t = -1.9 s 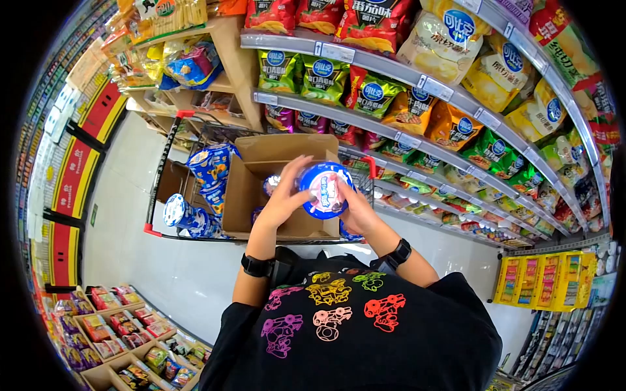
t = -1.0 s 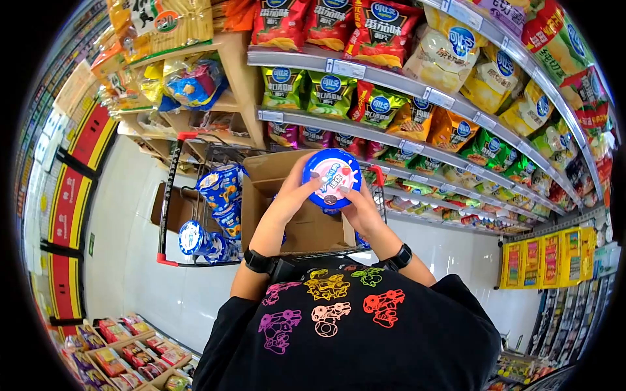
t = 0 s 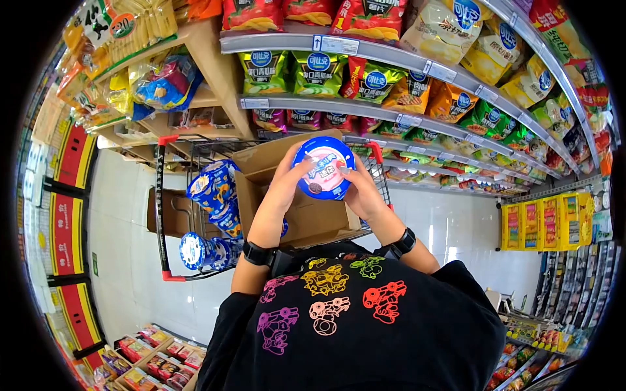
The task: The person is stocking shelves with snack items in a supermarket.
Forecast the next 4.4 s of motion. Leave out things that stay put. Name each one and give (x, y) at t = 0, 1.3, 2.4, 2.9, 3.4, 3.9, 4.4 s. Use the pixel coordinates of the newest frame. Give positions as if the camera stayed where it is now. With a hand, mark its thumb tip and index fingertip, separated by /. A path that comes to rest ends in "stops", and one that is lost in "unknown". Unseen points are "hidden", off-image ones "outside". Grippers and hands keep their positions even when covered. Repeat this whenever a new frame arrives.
blue Oreo cup with pink lid: (324, 168) (319, 160) (314, 154) (305, 193) (287, 188) (276, 187) (261, 189)
left hand: (311, 161)/(313, 144) (307, 171)/(301, 163) (302, 167)/(293, 147) (285, 196)/(284, 194) (273, 190)/(280, 193) (265, 193)/(268, 194) (265, 218)/(265, 221)
right hand: (344, 168)/(338, 150) (334, 162)/(327, 163) (333, 158)/(327, 145) (309, 187)/(310, 193) (292, 185)/(290, 191) (278, 183)/(275, 186) (280, 191)/(281, 196)

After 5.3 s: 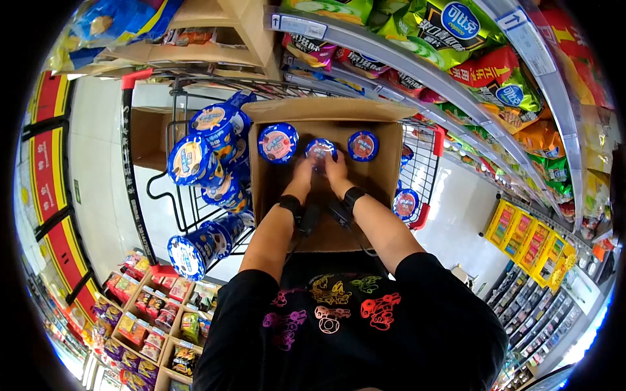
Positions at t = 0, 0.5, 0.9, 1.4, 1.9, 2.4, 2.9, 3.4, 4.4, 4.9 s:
blue Oreo cup with red-brown lid: (321, 152) (318, 137) (318, 137) (321, 137) (313, 138) stops
blue Oreo cup with red-brown lid: (363, 146) (363, 146) (364, 145) (352, 139) (345, 138) (346, 143) stops
left hand: (313, 156)/(312, 154) (308, 152)/(305, 148) (302, 149)/(301, 141) (314, 152)/(313, 141) (309, 157)/(305, 148) (320, 192)/(323, 193) (345, 205)/(349, 209) (434, 235)/(437, 230) (411, 197)/(416, 200) (409, 203)/(402, 204)
right hand: (327, 153)/(334, 150) (344, 149)/(344, 153) (366, 148)/(359, 152) (354, 149)/(356, 148) (346, 151)/(354, 148) (332, 188)/(333, 179) (369, 226)/(364, 214) (440, 204)/(439, 196) (416, 207)/(418, 201) (418, 203)/(418, 192)

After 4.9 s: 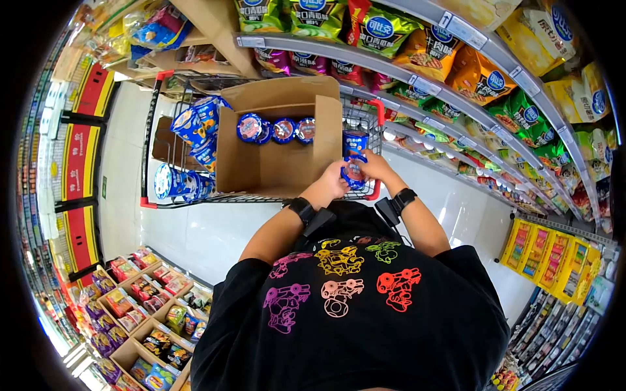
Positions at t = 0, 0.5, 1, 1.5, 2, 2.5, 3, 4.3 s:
blue Oreo cup with red-brown lid: (354, 171) (357, 160) (294, 100) (278, 145) (282, 126) stops
blue Oreo cup with red-brown lid: hidden hidden (353, 146) (353, 146) (353, 146) (353, 146) (351, 145) (358, 124)
left hand: (347, 163)/(349, 172) (350, 157)/(348, 163) (273, 110)/(274, 100) (271, 143)/(270, 141) (273, 144)/(271, 143) (317, 125)/(322, 118) (348, 148)/(353, 152) (343, 134)/(342, 136)
right hand: (355, 161)/(360, 155) (363, 142)/(366, 139) (308, 98)/(307, 77) (275, 141)/(283, 127) (277, 142)/(284, 130) (357, 130)/(356, 126) (348, 140)/(349, 138) (355, 124)/(350, 127)

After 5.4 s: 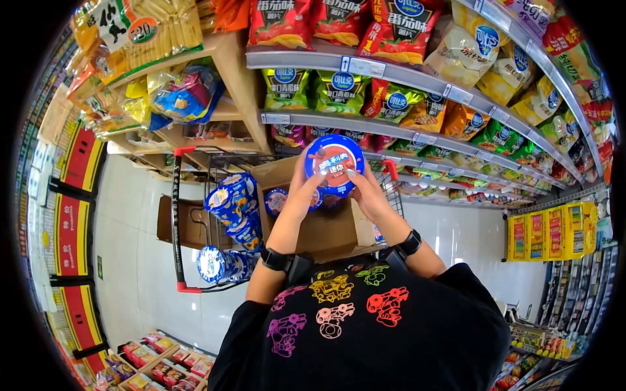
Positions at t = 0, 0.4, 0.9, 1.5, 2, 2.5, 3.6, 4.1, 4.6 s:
blue Oreo cup with red-brown lid: (335, 164) (311, 199) (342, 208) (344, 195) (333, 189) stops
left hand: (320, 172)/(314, 149) (300, 197)/(310, 198) (333, 201)/(341, 206) (337, 187)/(337, 186) (329, 193)/(325, 191) (321, 201)/(323, 201) (372, 224)/(374, 220) (379, 211)/(378, 212) (382, 212)/(378, 208)
right hand: (350, 171)/(349, 151) (317, 197)/(317, 198) (349, 203)/(343, 211) (348, 185)/(345, 192) (338, 186)/(335, 191) (326, 210)/(322, 210) (368, 234)/(368, 218) (371, 238)/(369, 217) (376, 222)/(373, 202)

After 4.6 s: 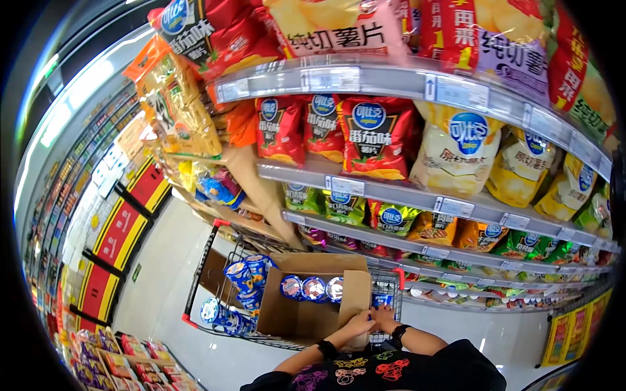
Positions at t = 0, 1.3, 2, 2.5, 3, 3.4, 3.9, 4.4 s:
blue Oreo cup with pink lid: hidden (285, 297) (321, 312) (334, 315) (338, 311) (350, 316) (349, 312) (360, 307)
left hand: (374, 321)/(374, 316) (256, 304)/(275, 285) (296, 317)/(306, 310) (314, 313)/(326, 312) (329, 307)/(339, 311) (346, 314)/(352, 317) (348, 303)/(353, 306) (351, 303)/(356, 304)
right hand: (369, 328)/(373, 309) (273, 324)/(266, 286) (324, 306)/(338, 301) (348, 306)/(358, 310) (346, 308)/(341, 310) (361, 310)/(351, 309) (366, 306)/(355, 309) (359, 307)/(361, 312)

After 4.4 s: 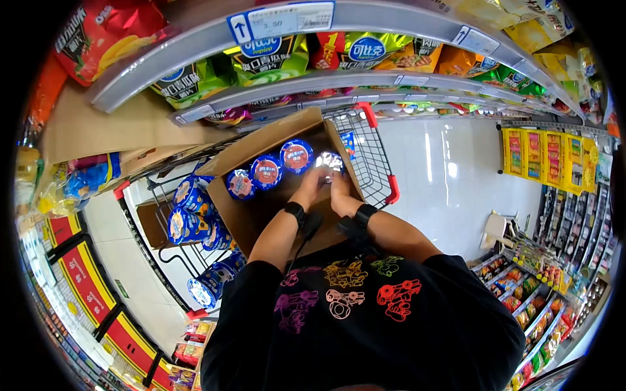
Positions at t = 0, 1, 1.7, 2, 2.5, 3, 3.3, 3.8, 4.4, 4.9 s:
blue Oreo cup with pink lid: (330, 165) (329, 167) (285, 193) (266, 196) stops
blue Oreo cup with yellow lid: (183, 226) (183, 226) (183, 226) (183, 226) (183, 226) (188, 219) (189, 209) (197, 200) (389, 184) (302, 197)
left hand: (323, 170)/(327, 167) (319, 176)/(319, 175) (279, 199)/(282, 198) (271, 200)/(273, 197) (255, 226)/(253, 216) (179, 247)/(184, 238) (179, 236)/(189, 231) (205, 241)/(182, 221) (412, 227)/(415, 182) (284, 207)/(289, 195)
right hand: (335, 171)/(338, 173) (337, 166)/(332, 169) (282, 192)/(284, 188) (273, 196)/(274, 189) (273, 212)/(274, 215) (190, 231)/(199, 235) (185, 224)/(199, 230) (220, 223)/(218, 197) (430, 222)/(434, 189) (319, 223)/(314, 207)

